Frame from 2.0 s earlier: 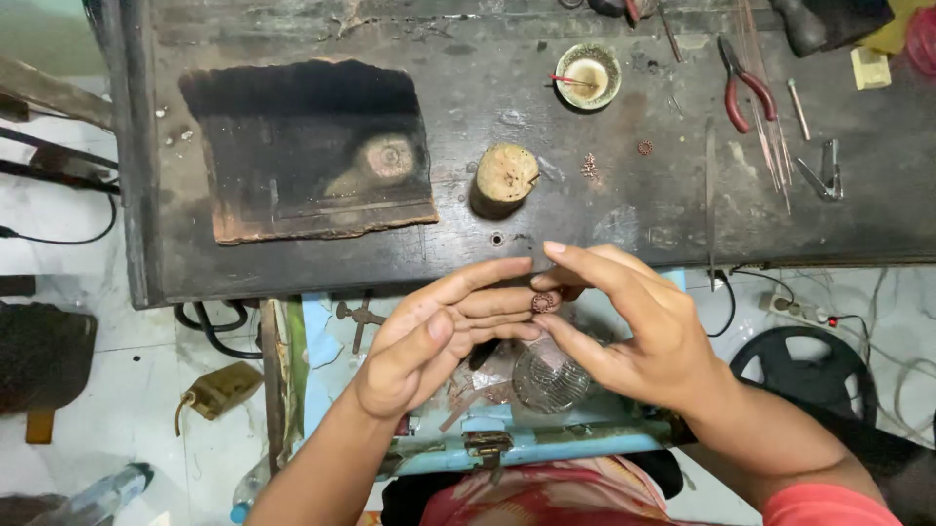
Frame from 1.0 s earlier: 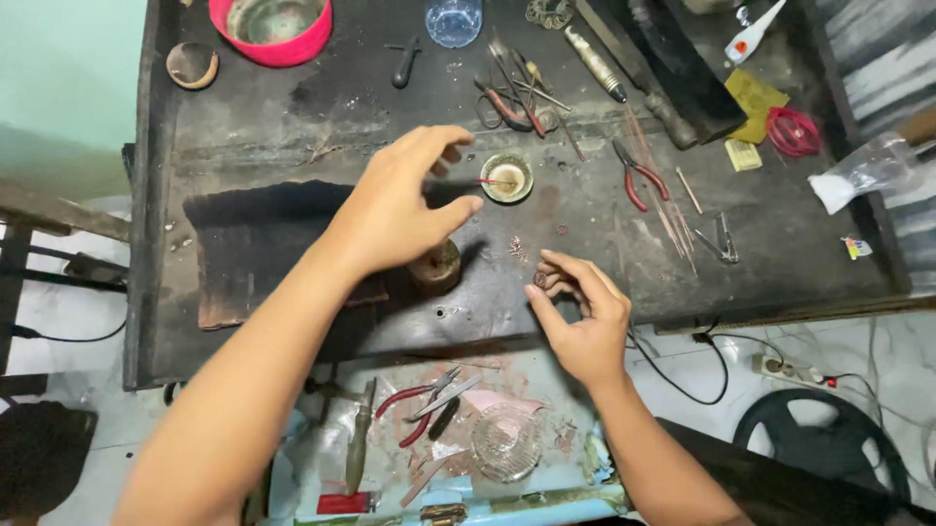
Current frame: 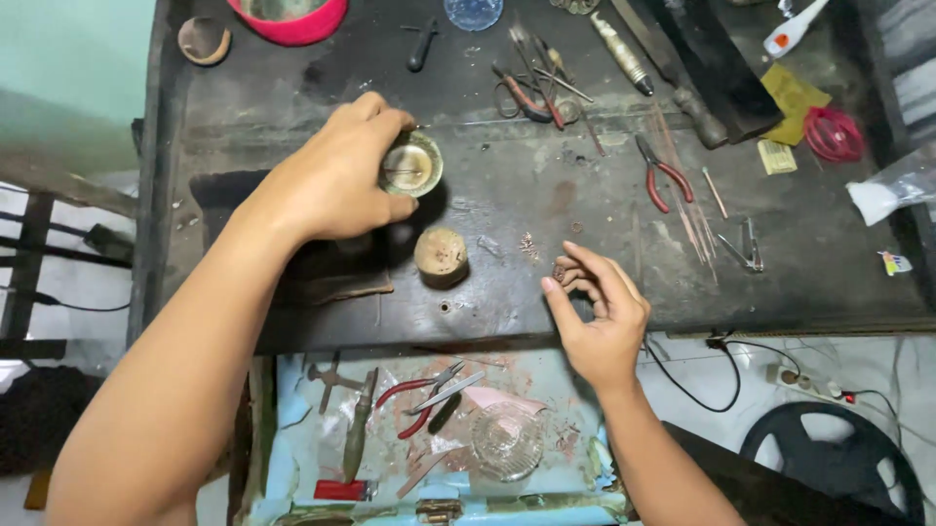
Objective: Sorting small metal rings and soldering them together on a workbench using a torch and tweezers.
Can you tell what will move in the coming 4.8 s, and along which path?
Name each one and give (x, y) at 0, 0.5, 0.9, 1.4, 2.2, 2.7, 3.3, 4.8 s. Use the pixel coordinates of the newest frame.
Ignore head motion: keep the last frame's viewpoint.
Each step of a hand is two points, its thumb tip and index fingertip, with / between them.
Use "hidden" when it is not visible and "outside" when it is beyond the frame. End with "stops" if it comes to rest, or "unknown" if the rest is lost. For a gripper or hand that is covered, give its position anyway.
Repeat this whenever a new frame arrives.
small copper ring ornament: (559, 273) (495, 314) (470, 318) (453, 296) (463, 306) (465, 305) (462, 306) (481, 322)
small green ceramic bowl: (409, 164) (399, 325) (392, 320) stops
thin red-handled applicator: (398, 171) (396, 331) (384, 330) (389, 334) (374, 313) (379, 315) (382, 317) (408, 323)
left hand: (408, 211)/(409, 127) (402, 368)/(394, 294) (409, 355)/(369, 281) (378, 352)/(370, 337) (350, 318)/(355, 316) (358, 322)/(361, 321) (362, 324)/(365, 322) (379, 332)/(387, 327)
right hand: (551, 279)/(566, 247) (486, 323)/(495, 291) (465, 329)/(468, 297) (447, 304)/(451, 275) (457, 314)/(459, 288) (459, 315)/(461, 290) (454, 310)/(456, 292) (480, 338)/(485, 310)

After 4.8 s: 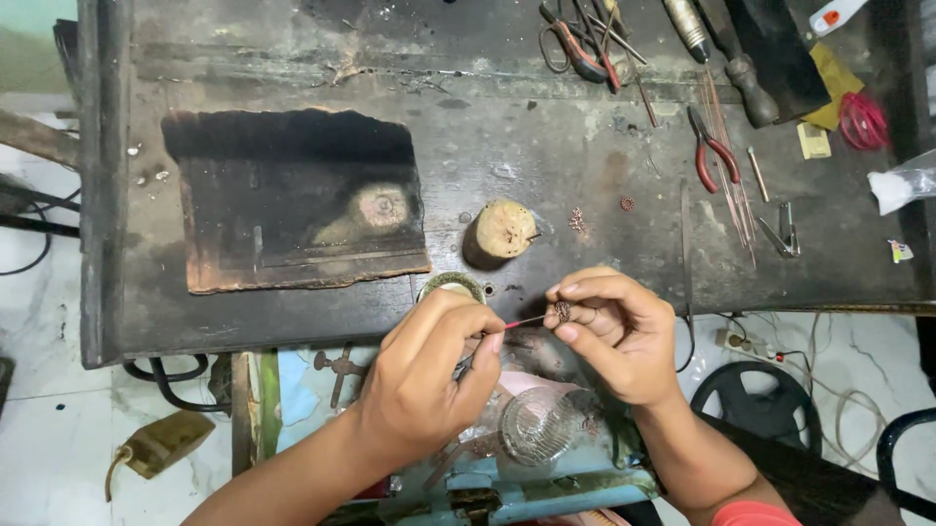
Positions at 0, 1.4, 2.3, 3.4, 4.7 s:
thin red-handled applicator: (521, 321) (522, 324) (523, 325) (435, 302) (520, 313)
left hand: (491, 333)/(496, 327) (492, 337)/(497, 330) (492, 342)/(497, 332) (413, 311)/(417, 311) (492, 324)/(494, 318)
right hand: (560, 328)/(567, 298) (559, 332)/(561, 306) (557, 334)/(559, 304) (545, 316)/(549, 290) (553, 328)/(560, 295)

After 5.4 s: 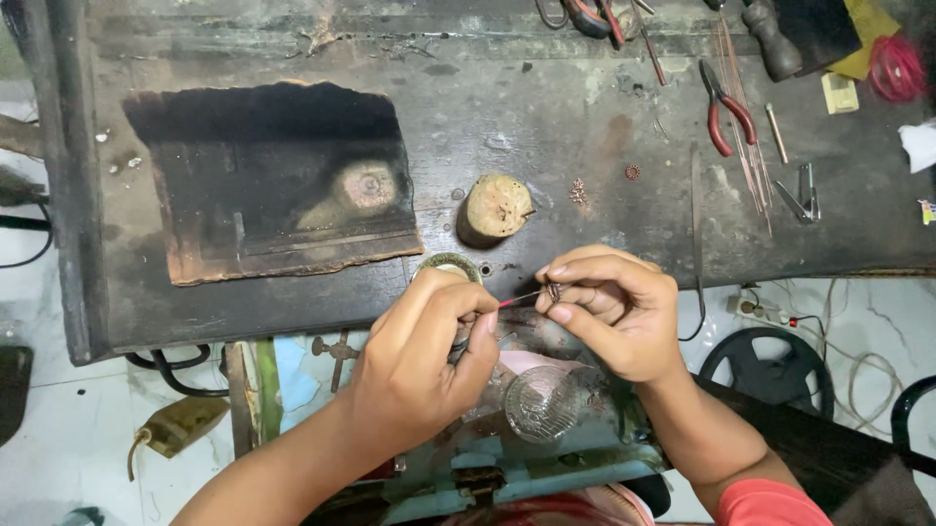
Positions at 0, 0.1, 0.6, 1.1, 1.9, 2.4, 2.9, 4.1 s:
thin red-handled applicator: (513, 300) (514, 302) (517, 305) (440, 281) (428, 287) (433, 295) (500, 299) (502, 301)
left hand: (485, 315)/(488, 308) (488, 317)/(490, 309) (488, 321)/(493, 313) (416, 288)/(416, 288) (407, 294)/(409, 292) (409, 298)/(414, 299) (470, 308)/(475, 311) (473, 312)/(475, 308)

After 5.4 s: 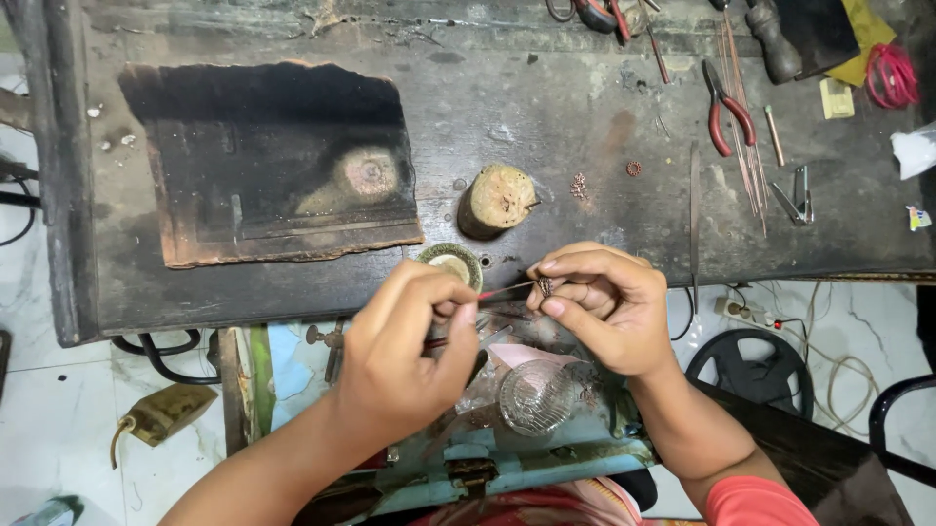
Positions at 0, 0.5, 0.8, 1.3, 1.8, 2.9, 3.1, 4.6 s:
thin red-handled applicator: (499, 291) (426, 270) (428, 272) (433, 275) (436, 275) (492, 300) (494, 301) (495, 307)
left hand: (464, 305)/(470, 298) (399, 274)/(402, 272) (403, 276)/(405, 276) (406, 278)/(409, 276) (409, 277)/(411, 277) (463, 311)/(465, 310) (465, 313)/(469, 312) (467, 319)/(469, 315)

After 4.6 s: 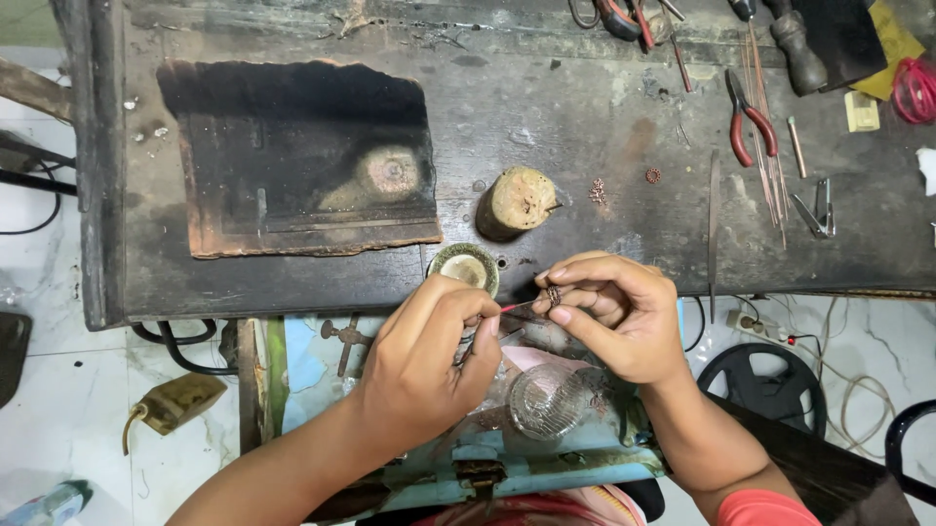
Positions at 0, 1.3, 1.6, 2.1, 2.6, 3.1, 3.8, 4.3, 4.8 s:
thin red-handled applicator: (515, 305) (446, 271) (450, 272) (492, 294) (515, 305) (515, 305) (468, 285) (448, 266) (451, 273)
left hand: (487, 317)/(489, 313) (422, 274)/(422, 272) (424, 278)/(426, 276) (458, 300)/(464, 298) (483, 318)/(489, 310) (484, 318)/(489, 308) (450, 285)/(453, 286) (420, 270)/(423, 268) (427, 278)/(428, 274)

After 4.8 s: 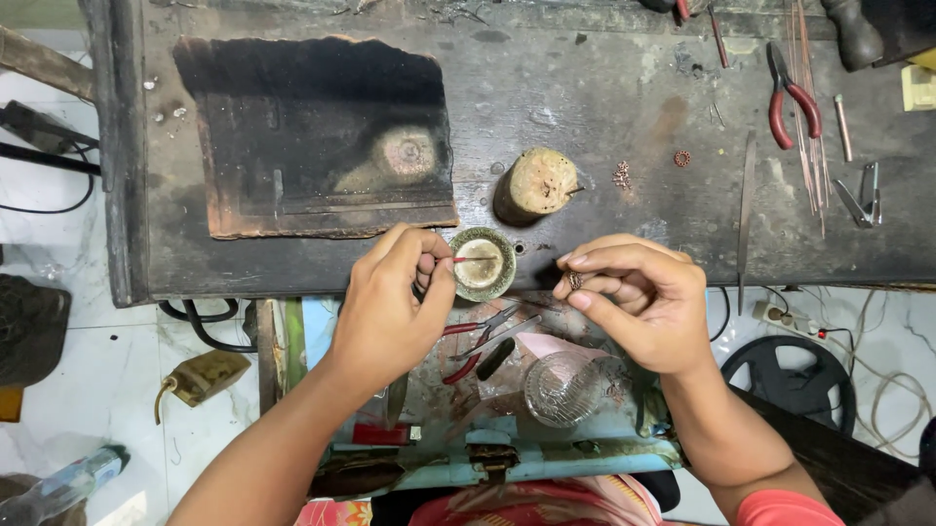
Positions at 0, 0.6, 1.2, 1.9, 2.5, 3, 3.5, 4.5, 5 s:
small copper ring ornament: (575, 279) (574, 282) (569, 284) (569, 287) (571, 288) (569, 285) (564, 272) (447, 205) (370, 160)
thin red-handled applicator: (468, 259) (504, 288) (526, 293) (527, 294) (528, 296) (523, 288) (466, 260) stops
left hand: (444, 264)/(444, 259) (474, 293)/(483, 293) (496, 308)/(501, 300) (499, 308)/(504, 298) (499, 312)/(505, 301) (492, 303)/(497, 295) (442, 267)/(422, 240) (539, 372)/(508, 369) (544, 377)/(509, 374)
right hand: (568, 296)/(575, 267) (573, 299)/(577, 272) (569, 304)/(575, 270) (569, 302)/(572, 275) (570, 304)/(574, 274) (570, 301)/(572, 271) (560, 290)/(562, 259) (417, 163)/(410, 144) (441, 163)/(436, 119)

